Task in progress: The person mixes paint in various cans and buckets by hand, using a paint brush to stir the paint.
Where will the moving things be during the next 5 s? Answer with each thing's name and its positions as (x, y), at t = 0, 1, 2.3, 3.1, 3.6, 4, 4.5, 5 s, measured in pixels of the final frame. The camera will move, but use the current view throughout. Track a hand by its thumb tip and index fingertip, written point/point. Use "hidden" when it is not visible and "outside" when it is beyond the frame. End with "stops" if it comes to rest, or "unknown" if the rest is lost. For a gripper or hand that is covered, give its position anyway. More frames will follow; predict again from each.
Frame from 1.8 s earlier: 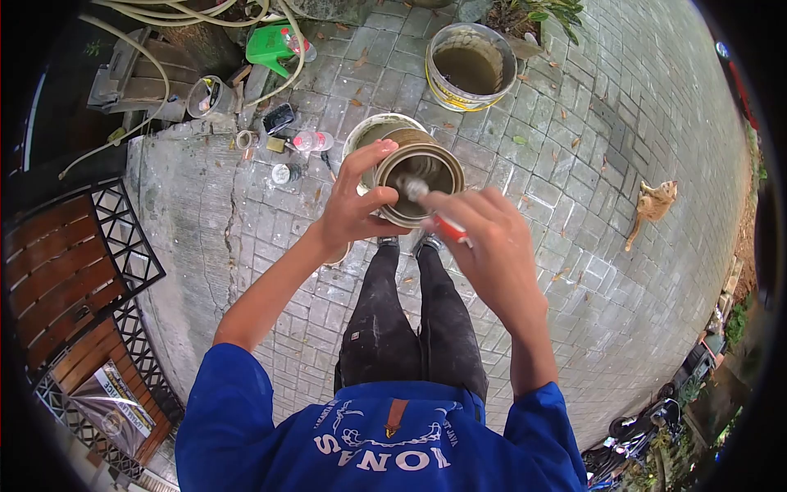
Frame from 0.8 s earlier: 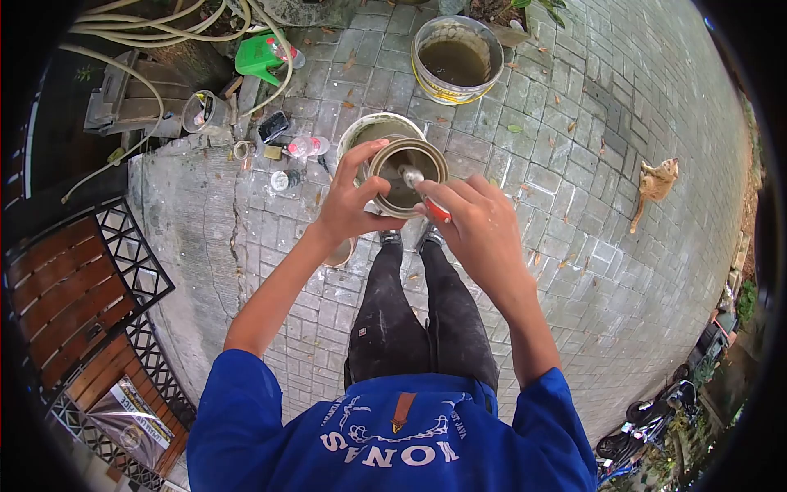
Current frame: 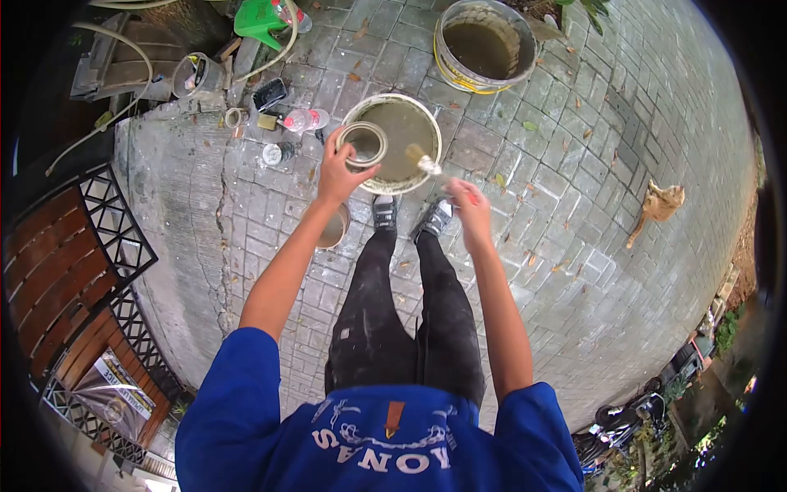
small metal paint can: (362, 145) (338, 154) (349, 158) (384, 142) (408, 145) (412, 151) (389, 144) (281, 215)
paint brush: (437, 172) (403, 150) (409, 149) (449, 172) (464, 183) (470, 186) (476, 192) (489, 230)
left hand: (377, 168)/(353, 161) (351, 168)/(333, 166) (363, 171)/(348, 171) (396, 155)/(381, 153) (415, 150)/(402, 144) (418, 156)/(404, 150) (402, 160)/(383, 159) (312, 238)/(279, 245)
right hand: (454, 183)/(449, 180) (403, 149)/(409, 153) (408, 152)/(411, 157) (455, 185)/(451, 185) (471, 200)/(466, 199) (476, 204)/(472, 202) (484, 217)/(479, 211) (504, 276)/(494, 257)

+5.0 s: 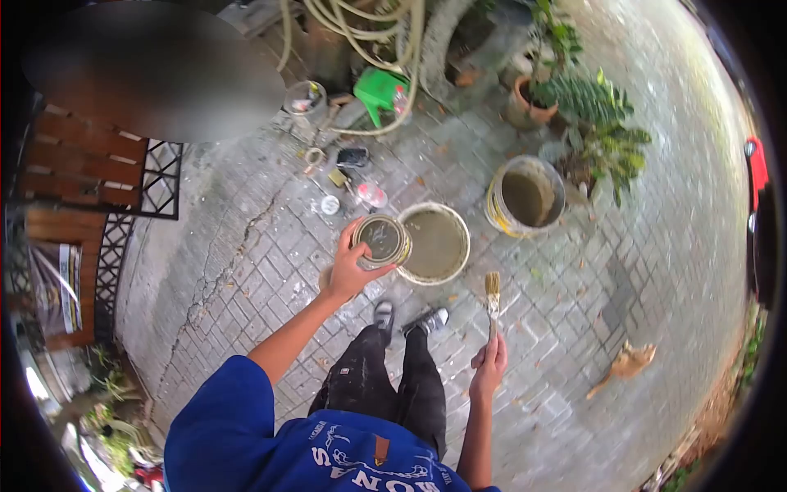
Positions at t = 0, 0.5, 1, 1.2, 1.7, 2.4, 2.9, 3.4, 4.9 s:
small metal paint can: (380, 241) (190, 287) (120, 260) (119, 226) (127, 119) (177, 64) (196, 63) (202, 59) (171, 40)
paint brush: (493, 309) (345, 326) (180, 262) (172, 235) (161, 117) (173, 56) (190, 45) (194, 45) (183, 33)
left hand: (390, 266)/(368, 258) (201, 304)/(189, 302) (125, 269)/(121, 270) (123, 233)/(119, 236) (129, 122)/(126, 125) (178, 65)/(176, 69) (196, 61)/(194, 66) (201, 55)/(199, 65) (161, 41)/(173, 37)
right hand: (494, 340)/(490, 329) (349, 358)/(350, 348) (184, 285)/(188, 282) (175, 253)/(177, 253) (159, 125)/(163, 127) (165, 56)/(171, 62) (184, 40)/(189, 48) (189, 40)/(193, 47) (179, 31)/(182, 36)

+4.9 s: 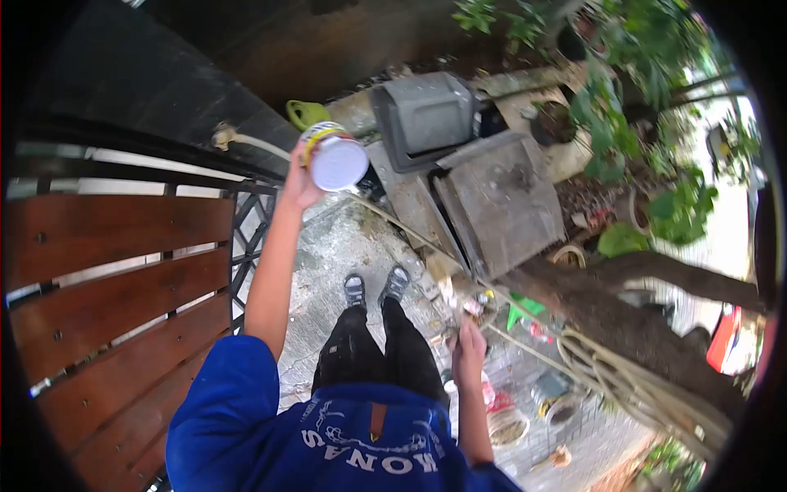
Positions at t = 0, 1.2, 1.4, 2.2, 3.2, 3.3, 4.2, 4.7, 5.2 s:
small metal paint can: (332, 156) (269, 248) (255, 284) (180, 361) (262, 113) (275, 108) (320, 171) (339, 127) (308, 118)
paint brush: (450, 299) (341, 287) (303, 314) (196, 386) (439, 302) (449, 291) (374, 150) (380, 115) (351, 121)
left hand: (297, 139)/(333, 138) (295, 285)/(253, 206) (278, 320)/(223, 244) (195, 360)/(154, 357) (285, 127)/(296, 106) (275, 137)/(298, 100) (333, 132)/(328, 167) (331, 171)/(357, 77) (316, 142)/(298, 42)
right hand: (463, 326)/(451, 318) (380, 318)/(385, 293) (339, 349)/(355, 309) (203, 398)/(220, 394) (451, 320)/(439, 311) (459, 313)/(447, 306) (331, 186)/(350, 166) (344, 121)/(341, 131) (361, 132)/(384, 135)

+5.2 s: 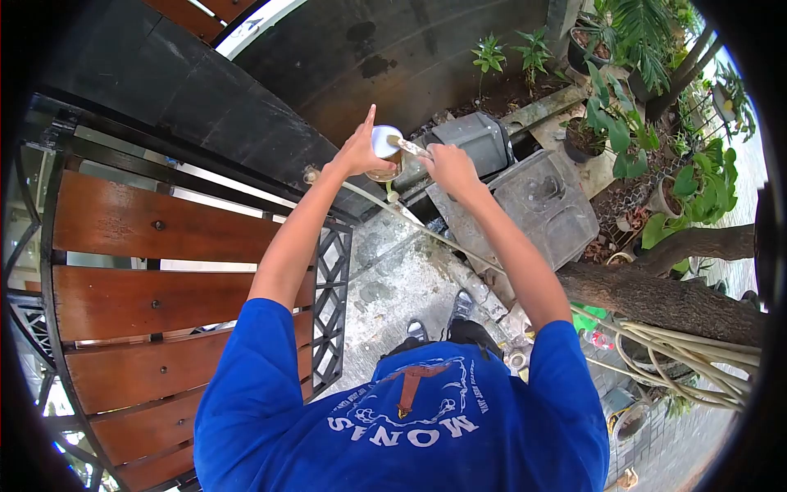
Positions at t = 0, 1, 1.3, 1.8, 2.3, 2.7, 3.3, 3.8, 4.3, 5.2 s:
small metal paint can: (385, 151) (396, 164) (394, 165) (389, 170) (376, 168) (361, 153) (392, 157) (398, 170) (375, 153) (351, 131)
paint brush: (413, 149) (412, 159) (413, 160) (406, 165) (409, 170) (411, 148) (416, 152) (430, 177) (453, 190) (505, 239)
left hand: (392, 167)/(371, 103) (399, 183)/(391, 121) (399, 187)/(390, 125) (392, 192)/(382, 130) (380, 186)/(378, 134) (375, 166)/(338, 112) (401, 177)/(370, 114) (412, 192)/(386, 129) (388, 162)/(348, 118) (363, 140)/(336, 105)
right hand: (420, 155)/(434, 156) (420, 159)/(424, 147) (421, 163)/(421, 150) (412, 172)/(418, 158) (416, 170)/(425, 161) (421, 153)/(426, 164) (422, 163)/(430, 165) (426, 178)/(437, 180) (458, 206)/(459, 208) (509, 257)/(509, 257)

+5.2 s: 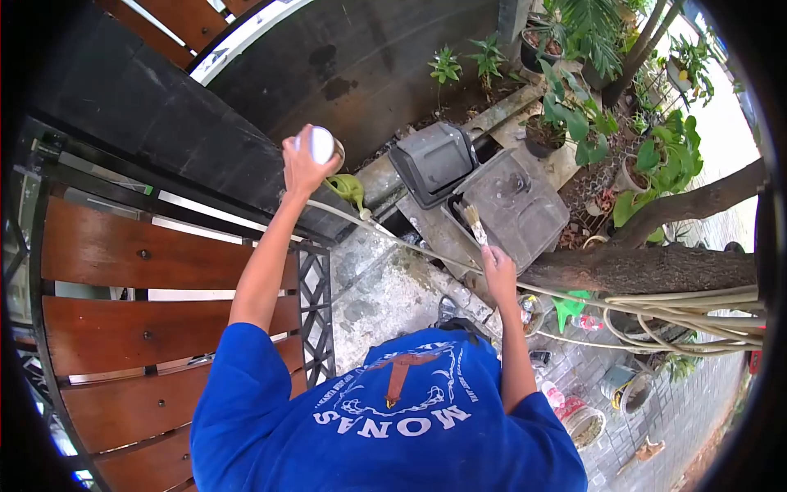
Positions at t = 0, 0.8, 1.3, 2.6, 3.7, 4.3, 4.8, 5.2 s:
small metal paint can: (323, 149) (335, 195) (327, 237) (305, 321) (395, 442) (362, 470) outside outside
paint brush: (480, 232) (497, 240) (425, 240) (368, 314) (410, 455) (412, 485) outside outside
left hand: (335, 156)/(309, 125) (352, 207)/(321, 183) (314, 233)/(317, 230) (314, 334)/(290, 293) (398, 443)/(390, 435) (363, 479)/(339, 452) outside outside
right hand: (486, 248)/(486, 249) (502, 259)/(502, 260) (440, 252)/(441, 250) (379, 328)/(384, 316) (420, 464)/(426, 456) outside/(421, 485) outside outside

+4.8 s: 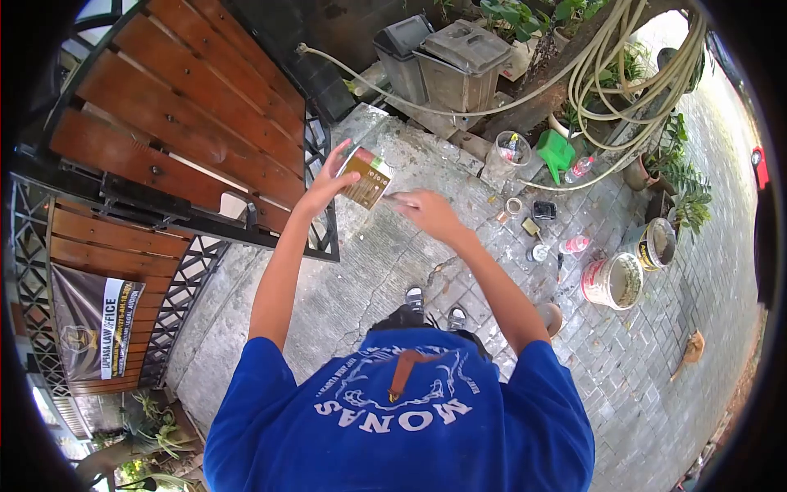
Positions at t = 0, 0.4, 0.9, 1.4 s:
small metal paint can: (364, 177) (410, 194) (386, 204) (269, 284)
paint brush: (393, 197) (435, 212) (419, 214) (359, 265)
left hand: (360, 174)/(351, 141) (411, 203)/(388, 153) (390, 215)/(359, 165) (282, 295)/(246, 258)
right hand: (403, 206)/(401, 195) (430, 217)/(424, 224) (423, 215)/(413, 225) (370, 270)/(377, 272)

